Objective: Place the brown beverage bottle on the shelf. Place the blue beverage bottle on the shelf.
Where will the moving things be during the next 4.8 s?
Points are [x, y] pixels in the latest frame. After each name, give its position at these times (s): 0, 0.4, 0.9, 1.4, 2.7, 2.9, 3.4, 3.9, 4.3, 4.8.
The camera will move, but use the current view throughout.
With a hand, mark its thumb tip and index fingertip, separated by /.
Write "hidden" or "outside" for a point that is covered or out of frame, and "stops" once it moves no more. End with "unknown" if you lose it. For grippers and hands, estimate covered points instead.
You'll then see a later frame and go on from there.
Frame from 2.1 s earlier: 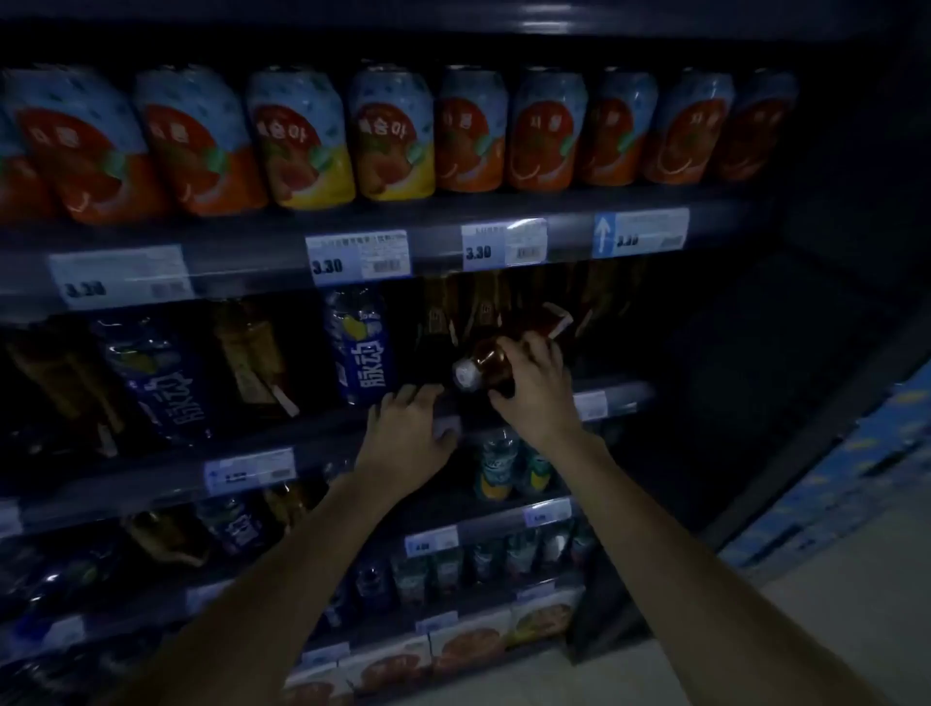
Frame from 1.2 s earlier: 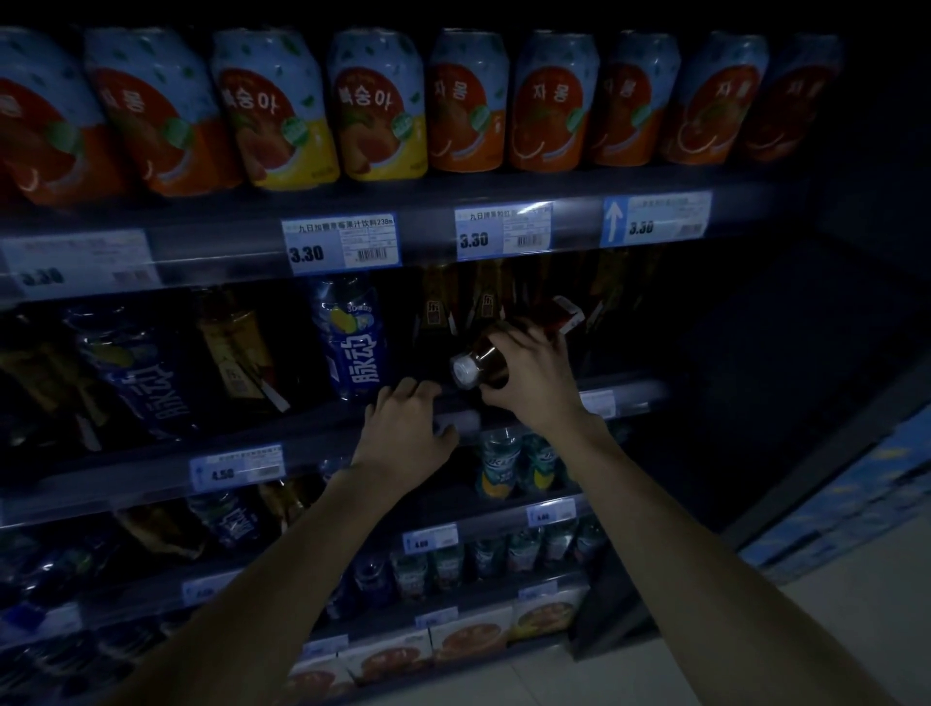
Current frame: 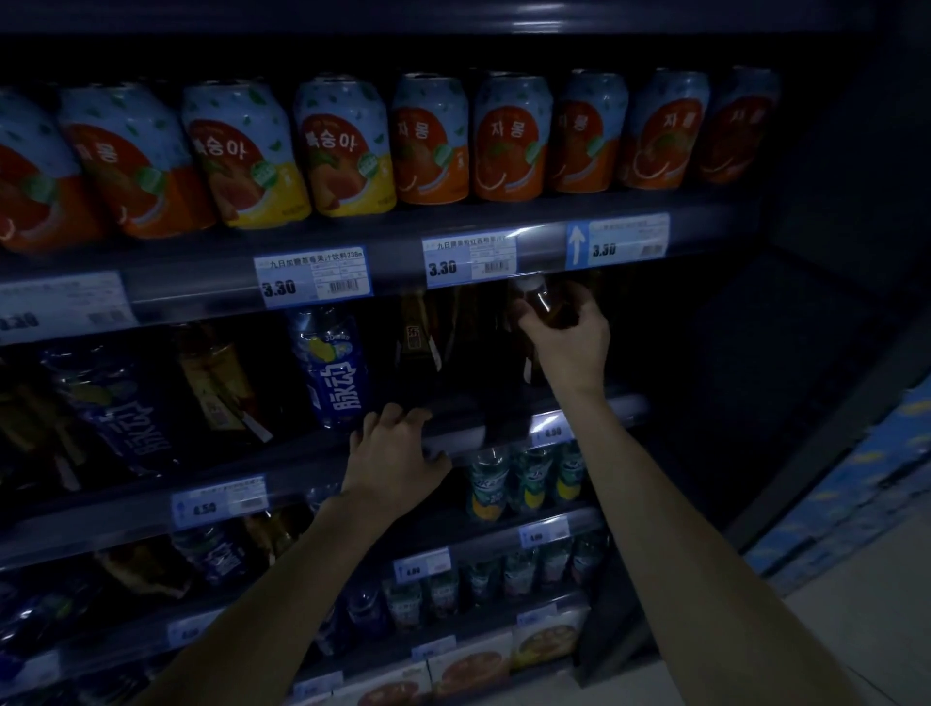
brown beverage bottle: [547, 323] [556, 320] [555, 328] [535, 326] [520, 321] stops
left hand: [443, 447]/[427, 406] [440, 451]/[423, 409] [457, 446]/[439, 403] [485, 431]/[475, 404] [340, 435]/[330, 390] [228, 456]/[221, 421] outside outside outside outside
right hand: [515, 303]/[544, 286] [524, 313]/[563, 281] [527, 360]/[571, 341] [521, 339]/[558, 329] [379, 395]/[408, 360] [285, 432]/[314, 390] [16, 544]/[58, 486] [33, 551]/[78, 498] [52, 555]/[83, 501] [62, 557]/[81, 497]

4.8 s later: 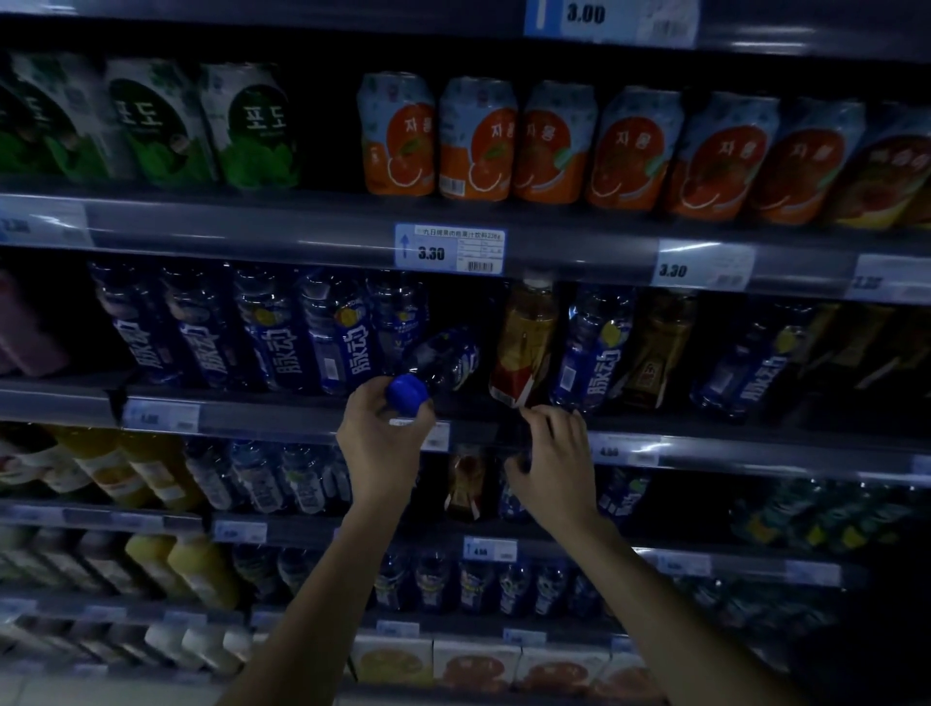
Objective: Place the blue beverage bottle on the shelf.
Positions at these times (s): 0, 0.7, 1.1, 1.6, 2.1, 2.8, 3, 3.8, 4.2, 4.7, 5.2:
blue beverage bottle with yellow fruit label: [438, 368] [431, 338] [445, 335] [455, 334] [456, 331] [461, 333] [463, 335] [476, 339] stops
left hand: [425, 401]/[396, 379] [423, 308]/[393, 286] [456, 298]/[420, 279] [474, 314]/[435, 289] [487, 362]/[427, 337] [470, 374]/[429, 344] [466, 375]/[444, 351] [437, 393]/[412, 363] [428, 472]/[420, 455] [393, 530]/[378, 506] [383, 537]/[366, 524]
right hand: [513, 456]/[525, 413] [517, 460]/[527, 417] [518, 461]/[525, 415] [514, 461]/[524, 413] [511, 459]/[524, 411] [513, 461]/[525, 414] [514, 459]/[525, 414] [512, 454]/[526, 413] [512, 456]/[526, 414] [471, 512]/[479, 471] [426, 561]/[441, 513]

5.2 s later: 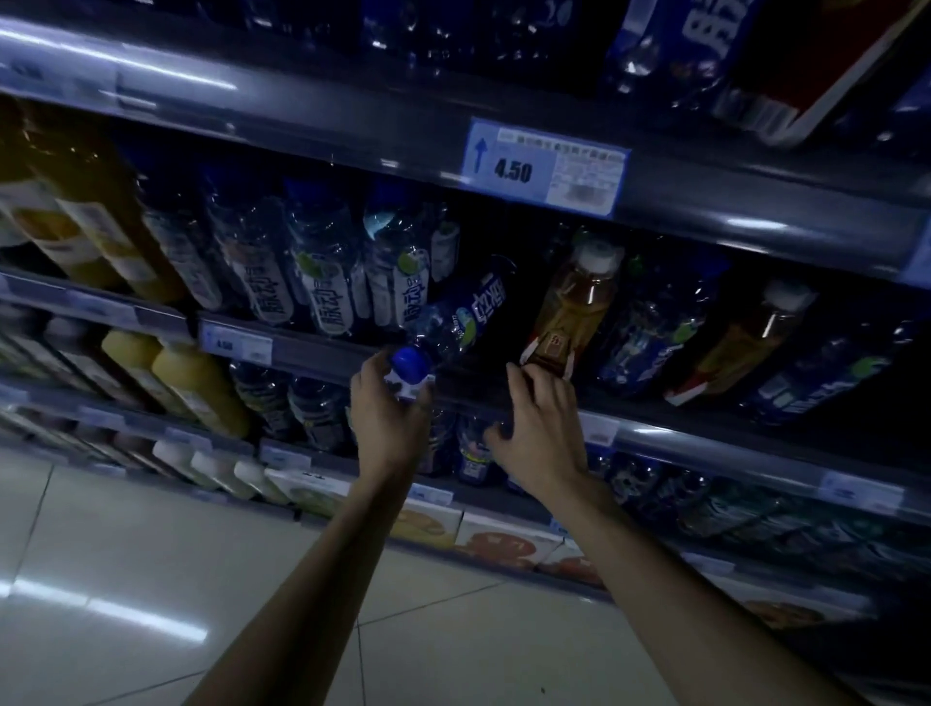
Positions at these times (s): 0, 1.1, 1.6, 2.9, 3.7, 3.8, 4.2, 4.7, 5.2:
blue beverage bottle with lime label: [454, 320] [468, 308] [481, 289] [491, 285] [501, 288] [502, 286] [506, 289] stops
left hand: [434, 379]/[411, 358] [446, 336]/[412, 301] [487, 281]/[447, 239] [500, 302]/[453, 255] [511, 324]/[469, 285] [518, 324]/[466, 279] [504, 328]/[465, 281] [499, 325]/[462, 286] [496, 357]/[451, 314]
right hand: [489, 423]/[516, 365] [482, 421]/[510, 372] [488, 425]/[510, 378] [501, 416]/[526, 375] [501, 420]/[525, 378] [500, 418]/[525, 377] [495, 412]/[523, 378] [497, 413]/[522, 377] [535, 408]/[580, 360]

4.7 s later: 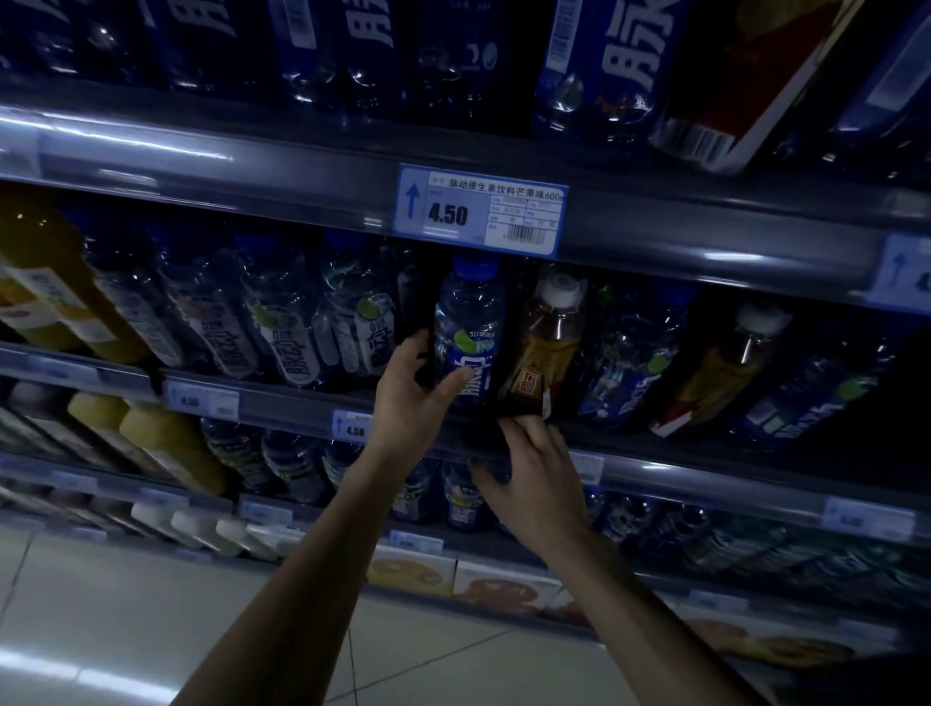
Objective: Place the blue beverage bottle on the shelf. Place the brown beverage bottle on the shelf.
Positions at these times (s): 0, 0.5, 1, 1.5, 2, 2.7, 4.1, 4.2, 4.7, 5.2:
brown beverage bottle: [544, 346] [544, 346] [544, 346] [548, 356] [538, 357] [544, 359] [637, 326] [708, 279] outside outside
brown beverage bottle: [722, 373] [722, 373] [722, 373] [722, 373] [710, 383] [712, 384] [890, 390] outside outside outside
left hand: [468, 367]/[430, 328] [464, 401]/[416, 359] [538, 402]/[487, 354] [587, 390]/[519, 350] [581, 383]/[518, 350] [579, 386]/[521, 354] [698, 426]/[600, 309] [772, 399]/[684, 252] outside outside
right hand: [473, 458]/[499, 418] [507, 454]/[554, 398] [634, 423]/[689, 368] [683, 428]/[759, 380] [656, 410]/[740, 373] [663, 400]/[736, 381] [789, 462]/[930, 392] [852, 439]/outside outside outside

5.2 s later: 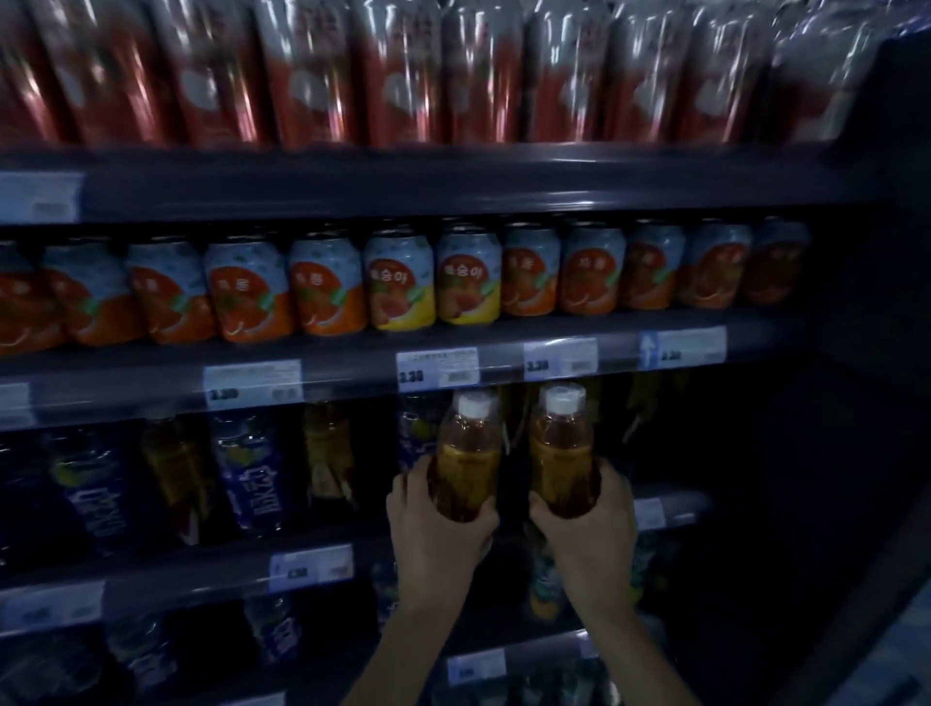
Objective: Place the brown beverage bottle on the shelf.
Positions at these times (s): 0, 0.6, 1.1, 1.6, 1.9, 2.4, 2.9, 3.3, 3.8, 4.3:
brown beverage bottle: [467, 459] [503, 422] [513, 423] [509, 441] [520, 439] [562, 434] [608, 427] [630, 424] stops
brown beverage bottle: [563, 454] [580, 421] [574, 423] [580, 431] [587, 430] [621, 430] [662, 426] [684, 423] stops
left hand: [492, 500]/[437, 452] [531, 440]/[467, 412] [546, 439]/[480, 418] [525, 480]/[480, 445] [541, 481]/[492, 445] [584, 468]/[529, 441] [632, 460]/[580, 439] [652, 457]/[596, 435] [651, 455]/[594, 433] [640, 462]/[589, 438]
right hand: [528, 494]/[581, 454] [547, 443]/[589, 412] [546, 446]/[578, 421] [558, 461]/[579, 428] [564, 458]/[594, 423] [596, 460]/[629, 428] [640, 453]/[664, 435] [658, 454]/[680, 444] [657, 454]/[708, 432] [655, 454]/[708, 430]

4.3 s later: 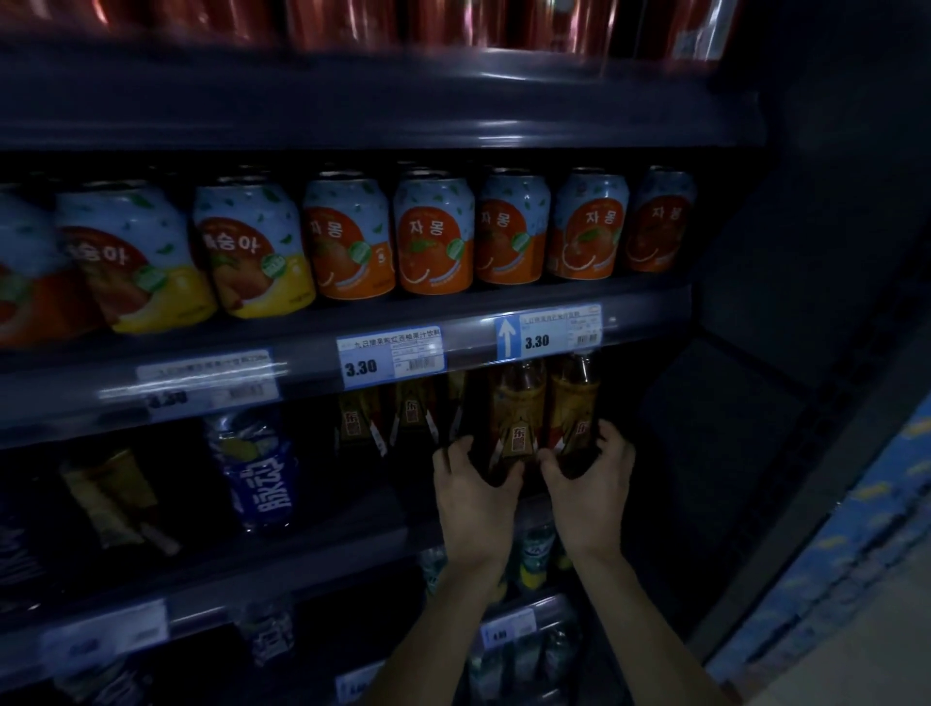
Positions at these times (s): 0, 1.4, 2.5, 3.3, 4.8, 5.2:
brown beverage bottle: [116, 502] [116, 502] [126, 483] [139, 488] [135, 504] [150, 514]
left hand: [523, 460]/[471, 434] outside outside outside outside outside
right hand: [541, 448]/[597, 416] [34, 579]/[125, 510] [68, 527]/[150, 468] [82, 541]/[162, 481] [69, 562]/[158, 502] [78, 583]/[171, 515]

